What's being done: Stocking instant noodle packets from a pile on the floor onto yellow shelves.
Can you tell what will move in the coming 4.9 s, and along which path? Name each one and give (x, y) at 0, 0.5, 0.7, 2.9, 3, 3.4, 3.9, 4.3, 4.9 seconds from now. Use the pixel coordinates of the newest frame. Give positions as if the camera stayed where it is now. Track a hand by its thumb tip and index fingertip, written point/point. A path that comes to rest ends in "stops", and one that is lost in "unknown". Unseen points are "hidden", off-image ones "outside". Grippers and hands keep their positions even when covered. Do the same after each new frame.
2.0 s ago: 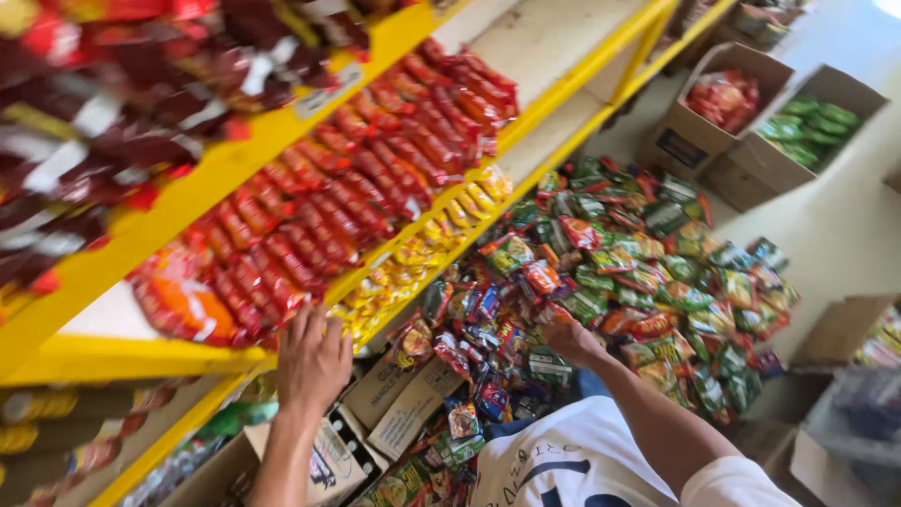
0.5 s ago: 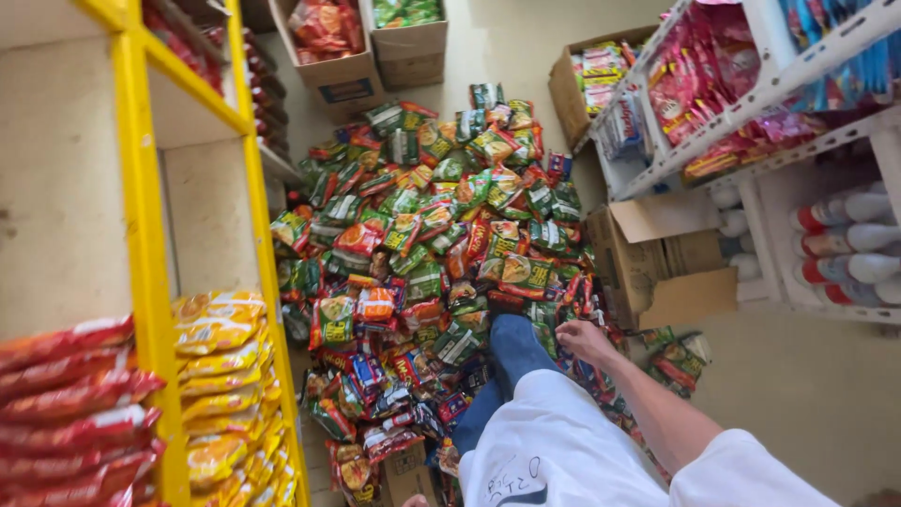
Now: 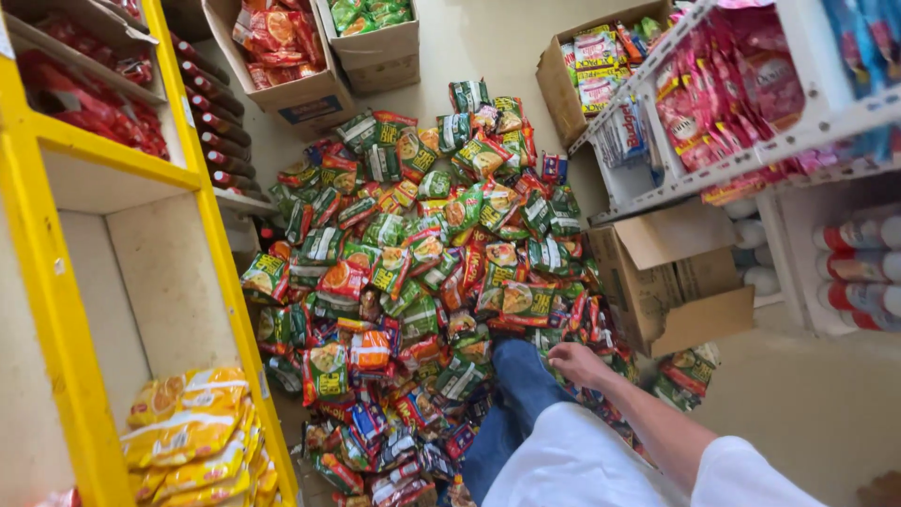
red Pancit Canton noodle packet: hidden hidden hidden (504, 205) (504, 205) (509, 204) (482, 240) (486, 227) (486, 227)
light green Pancit Canton noodle packet: hidden hidden hidden hidden hidden hidden (501, 221) (501, 221) (478, 216)
green Xtra Big noodle packet: hidden hidden hidden (499, 263) (481, 272) (470, 250) (410, 244) (403, 228) (403, 228)
right hand: (550, 362)/(548, 360) (530, 286)/(527, 286) (526, 286)/(524, 285) (514, 266)/(519, 271) (499, 272)/(503, 273) (514, 178)/(517, 183) (464, 243)/(466, 240) (516, 202)/(513, 199) (512, 210)/(514, 212)

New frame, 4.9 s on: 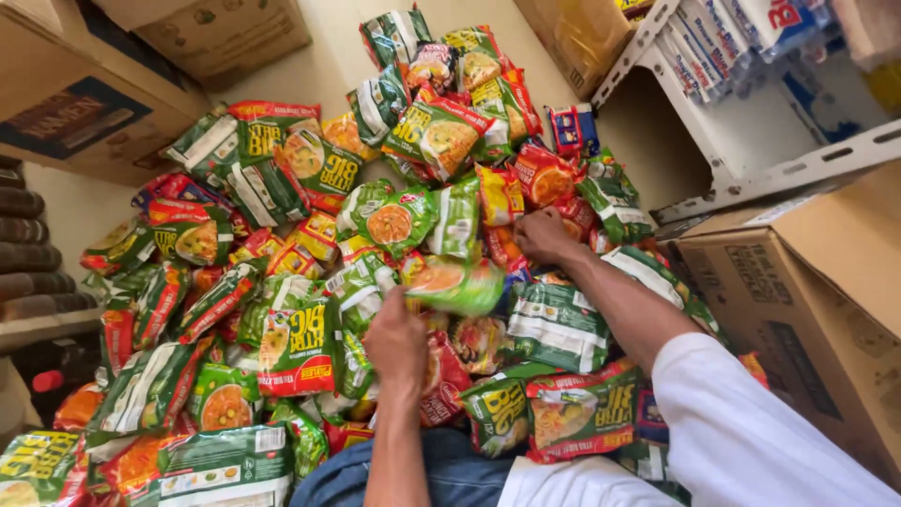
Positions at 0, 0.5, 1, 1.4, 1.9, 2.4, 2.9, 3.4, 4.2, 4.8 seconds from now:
red Pancit Canton noodle packet: (443, 380) (443, 380) (443, 380) (409, 374) (365, 361) (278, 467) outside hidden hidden hidden
red Pancit Canton noodle packet: (570, 223) (556, 179) (530, 185) (530, 199) (539, 228) (539, 228) (539, 228) hidden hidden hidden
light green Pancit Canton noodle packet: (453, 284) (312, 314) (324, 312) (345, 298) (345, 289) (345, 289) (345, 289) hidden hidden hidden
left hand: (413, 311)/(408, 295) (268, 346)/(255, 335) (444, 335)/(409, 302) (415, 337)/(407, 337) (363, 318)/(360, 314) (353, 369)/(354, 350) outside outside unknown
right hand: (520, 242)/(525, 244) (574, 169)/(571, 161) (540, 194)/(535, 195) (565, 181)/(565, 174) (422, 339)/(408, 306) (397, 357)/(383, 322) outside outside unknown

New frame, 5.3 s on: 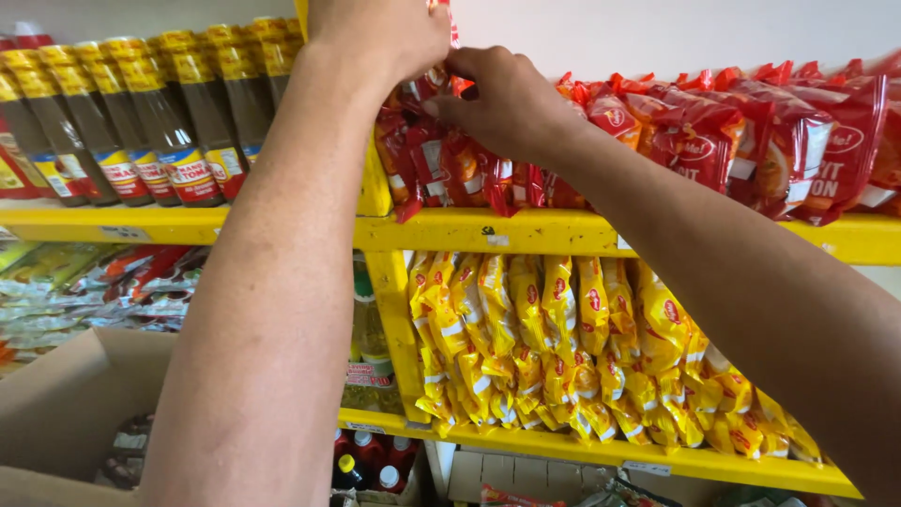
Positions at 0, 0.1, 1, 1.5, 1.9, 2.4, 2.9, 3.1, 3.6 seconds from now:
left hand: (439, 12)/(426, 4) (434, 17)/outside (445, 25)/outside (445, 25)/outside (439, 33)/outside (460, 1)/outside (432, 32)/outside (441, 37)/outside (440, 32)/outside
right hand: (430, 109)/(432, 70) (430, 110)/(437, 71) (435, 121)/(449, 54) (436, 121)/(448, 57) (435, 122)/(450, 51) (429, 125)/(457, 47) (428, 132)/(456, 49) (422, 135)/(456, 52) (441, 105)/(454, 59)

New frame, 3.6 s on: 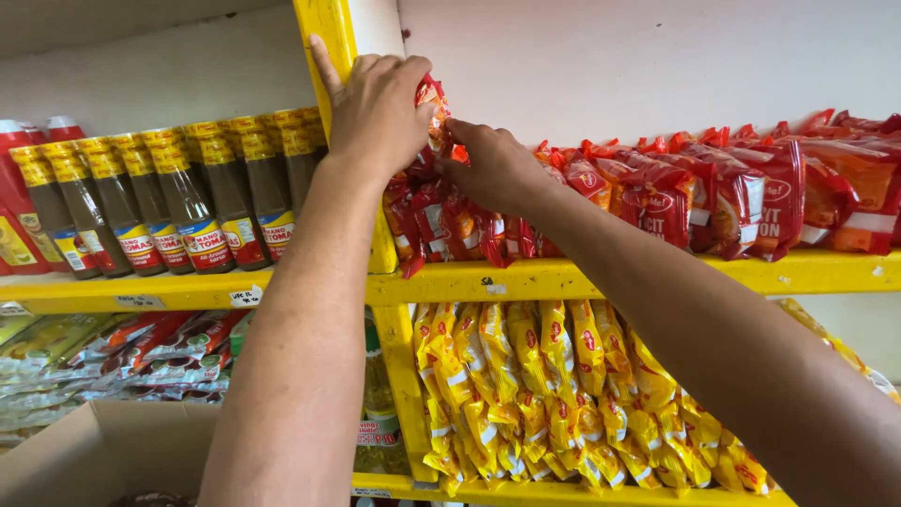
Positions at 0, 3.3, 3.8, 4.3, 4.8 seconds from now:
left hand: (433, 110)/(424, 65) (694, 384)/(696, 363) outside outside outside
right hand: (437, 168)/(446, 130) (811, 319)/(818, 290) outside unknown

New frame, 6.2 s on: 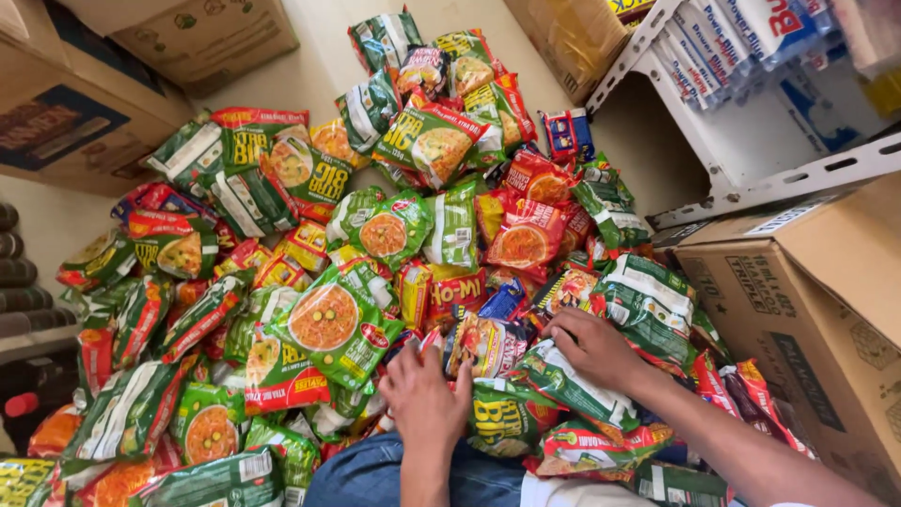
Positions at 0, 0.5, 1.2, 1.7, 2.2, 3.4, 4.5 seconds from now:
black and yellow noodle packet: (486, 346) (504, 354) (250, 356) (286, 255) stops
green Xtra Big noodle packet: (507, 418) (507, 418) (507, 418) (542, 420) (457, 439) outside outside
blue Ho-Mi noodle packet: hidden hidden hidden (607, 406) (585, 395) (240, 496) (240, 496)
dark green noodle packet with white stripe: (574, 386) (588, 404) (588, 404) hidden hidden hidden hidden
orange noodle packet with white stripe: hidden hidden hidden (400, 413) hidden (438, 434) (409, 392)
left hand: (466, 366)/(429, 347) (505, 371)/(461, 332) (382, 390)/(308, 382) (523, 443)/(500, 405) (437, 463)/(419, 431) (435, 501)/(423, 487) outside/(488, 471)
right hand: (554, 334)/(550, 334) (552, 344)/(564, 345) (527, 347)/(513, 310) (618, 440)/(602, 401) (589, 422)/(579, 382) (780, 465)/(774, 448) (741, 414)/(750, 409)

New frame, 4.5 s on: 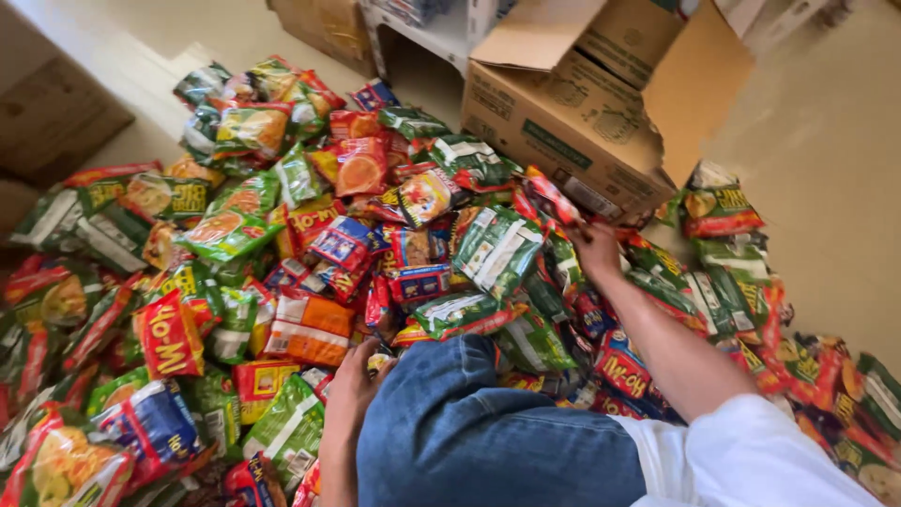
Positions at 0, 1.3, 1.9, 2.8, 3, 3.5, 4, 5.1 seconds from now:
maroon Xtra Big noodle packet: hidden (419, 272) (392, 290) (346, 277) (321, 274) (191, 247) outside hidden
left hand: (393, 361)/(375, 340) (372, 306)/(386, 295) (375, 317)/(350, 280) (295, 310)/(294, 288) (289, 309)/(275, 284) (112, 292)/(123, 274) unknown
right hand: (568, 232)/(578, 229) (440, 316)/(441, 310) (422, 264)/(420, 214) (379, 257)/(366, 233) (356, 245)/(341, 222) (210, 189)/(204, 184) outside unknown

